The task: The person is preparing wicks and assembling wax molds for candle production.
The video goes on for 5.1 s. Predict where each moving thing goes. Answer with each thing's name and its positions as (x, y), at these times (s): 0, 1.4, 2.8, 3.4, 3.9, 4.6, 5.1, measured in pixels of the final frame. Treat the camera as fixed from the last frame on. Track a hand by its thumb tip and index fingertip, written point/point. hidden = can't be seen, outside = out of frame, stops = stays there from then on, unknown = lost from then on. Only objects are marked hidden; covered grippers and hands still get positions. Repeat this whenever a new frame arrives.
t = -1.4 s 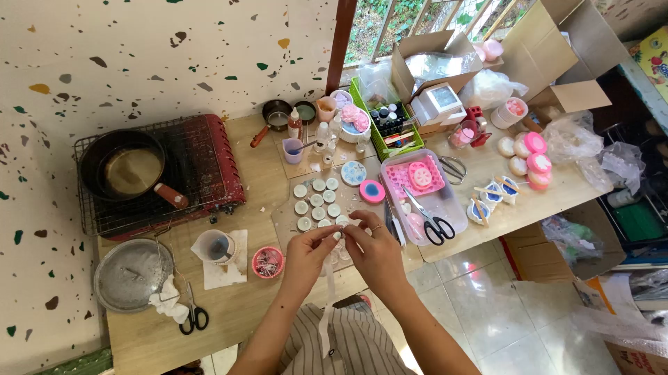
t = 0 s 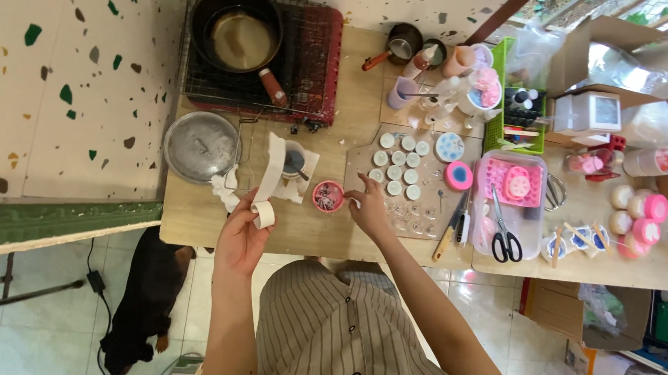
roll of white adhesive dots: (263, 214) (281, 194) (434, 263) (439, 269) (423, 259) (423, 262) (409, 263)
short wick with metal tab: hidden (325, 202) (470, 263) (466, 260) (454, 246) (448, 253) (448, 254)
left hand: (253, 212)/(259, 188) (275, 195)/(274, 178) (432, 261)/(455, 249) (434, 262)/(448, 246) (424, 257)/(442, 247) (421, 256)/(432, 243) (410, 262)/(428, 251)
right hand: (353, 202)/(346, 195) (330, 207)/(326, 200) (476, 268)/(478, 260) (469, 263)/(474, 260) (456, 250)/(456, 249) (447, 256)/(455, 253) (451, 257)/(444, 258)

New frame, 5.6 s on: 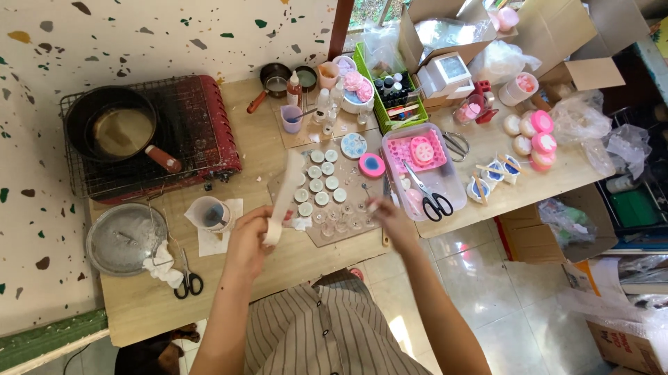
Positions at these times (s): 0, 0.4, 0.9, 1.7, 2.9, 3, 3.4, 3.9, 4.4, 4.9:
roll of white adhesive dots: (273, 229) (295, 243) (326, 263) (334, 261) (212, 197) (208, 201) (197, 209) (191, 224) (189, 231) (192, 234)
clear tealight cup: hidden (341, 240) (331, 234) (337, 222) (340, 225) (328, 222) hidden hidden hidden hidden
short wick with metal tab: (368, 200) hidden hidden (340, 222) hidden hidden hidden hidden hidden hidden
left hand: (271, 223)/(286, 214) (294, 241)/(288, 232) (326, 241)/(338, 220) (330, 231)/(342, 208) (195, 201)/(201, 175) (200, 203)/(199, 181) (184, 207)/(192, 191) (180, 220)/(187, 207) (178, 230)/(185, 215) (182, 233)/(189, 218)
right hand: (372, 215)/(370, 209) (339, 245)/(340, 243) (350, 264)/(350, 260) (344, 230)/(342, 221) (339, 228)/(339, 226) (330, 222)/(328, 218) (264, 234)/(252, 231) (260, 226)/(254, 216) (255, 227)/(246, 221) (257, 230)/(253, 219)

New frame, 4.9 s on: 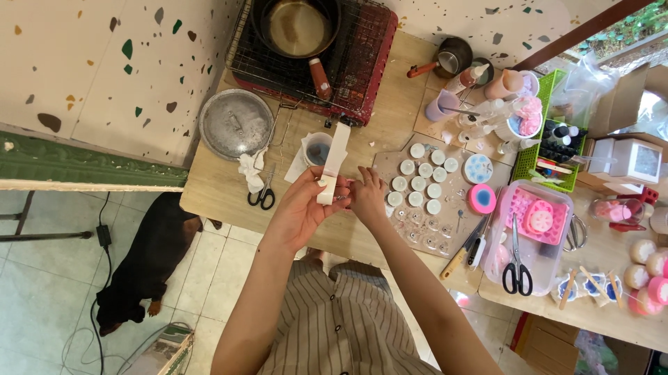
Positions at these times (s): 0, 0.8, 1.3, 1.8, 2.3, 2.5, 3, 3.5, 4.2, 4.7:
roll of white adhesive dots: (327, 189) (410, 165) (528, 207) (517, 246) (492, 255) (493, 258) (494, 263) (487, 273) (473, 270) (442, 228)
short wick with metal tab: hidden (399, 225) (475, 254) (539, 273) (520, 259) (522, 264) (515, 265) (518, 269) (515, 270) (540, 287)
left hand: (321, 183)/(332, 171) (412, 160)/(415, 149) (527, 196)/(544, 187) (513, 242)/(527, 212) (502, 268)/(528, 220) (498, 275)/(523, 216) (500, 281)/(522, 226) (500, 289)/(521, 249) (489, 296)/(516, 252) (451, 237)/(466, 211)
right hand: (347, 198)/(351, 186) (396, 229)/(396, 220) (472, 256)/(473, 253) (550, 284)/(552, 281) (521, 268)/(521, 258) (525, 273)/(527, 266) (518, 275)/(528, 270) (518, 272)/(530, 276) (516, 277)/(517, 274) (553, 301)/(540, 285)

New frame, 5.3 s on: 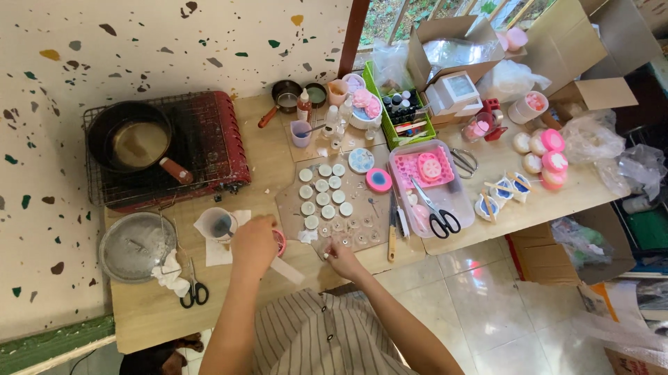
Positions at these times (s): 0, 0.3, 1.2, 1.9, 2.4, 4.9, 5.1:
roll of white adhesive dots: hidden hidden hidden (284, 228) (289, 245) hidden hidden
clear tealight cup: (326, 251) (329, 235) (342, 224) (329, 244) hidden hidden hidden
left hand: (275, 232)/(274, 222) (320, 226)/(324, 219) (335, 224)/(341, 215) (276, 235)/(285, 218) (292, 248)/(291, 230) (504, 102)/(494, 106) outside
right hand: (326, 254)/(327, 251) (341, 250)/(342, 246) (349, 224)/(348, 214) (329, 242)/(329, 236) (300, 245)/(300, 242) (638, 322)/(630, 317) outside

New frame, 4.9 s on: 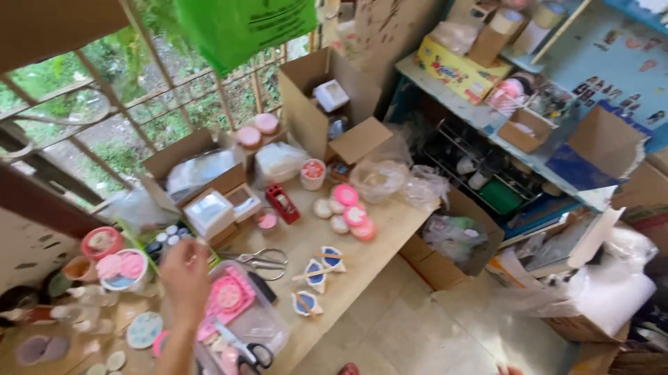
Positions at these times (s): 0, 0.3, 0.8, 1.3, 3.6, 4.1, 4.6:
white tissue: hidden hidden hidden hidden (466, 87) (424, 86) (431, 109)
scrap of white backing paper: hidden (448, 241) (510, 170) hidden hidden hidden hidden
left hand: (210, 243)/(209, 247) (433, 236)/(441, 233) (506, 173)/(510, 178) (468, 162)/(467, 171) (474, 59)/(434, 51) (453, 94)/(427, 88) (459, 94)/(435, 74)
right hand: (498, 339)/(492, 336) (466, 239)/(458, 237) (519, 173)/(517, 161) (498, 191)/(492, 185) (477, 103)/(460, 105) (415, 102)/(398, 105) (419, 85)/(411, 94)

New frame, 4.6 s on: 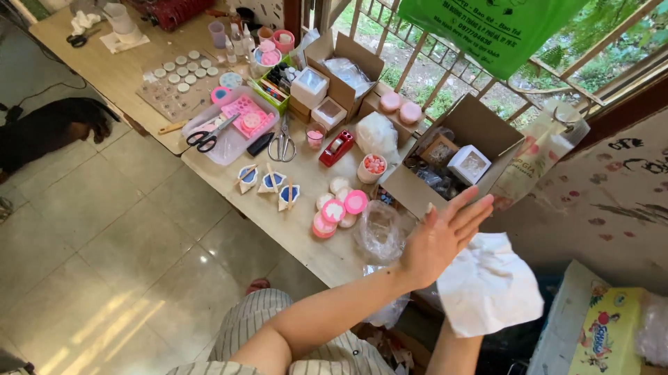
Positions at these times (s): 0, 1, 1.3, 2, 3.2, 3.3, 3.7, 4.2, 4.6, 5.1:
white tissue: (488, 286) (443, 303) (440, 291) (372, 253) (330, 242) (304, 233) (285, 227) (289, 226) (268, 199) (292, 225)
left hand: (434, 208)/(477, 196) (454, 275)/(453, 250) (446, 283)/(440, 253) (360, 226)/(390, 231) (317, 235)/(328, 246) (302, 242)/(310, 249) (276, 218)/(301, 218) (302, 234)/(303, 250) (267, 213)/(270, 195) (286, 237)/(280, 233)
right hand: (517, 257)/(503, 254) (453, 270)/(444, 254) (456, 282)/(442, 263) (376, 235)/(374, 234) (345, 223)/(343, 224) (315, 220)/(329, 210) (280, 237)/(311, 203) (306, 227)/(309, 210) (322, 218)/(303, 213) (289, 236)/(286, 257)

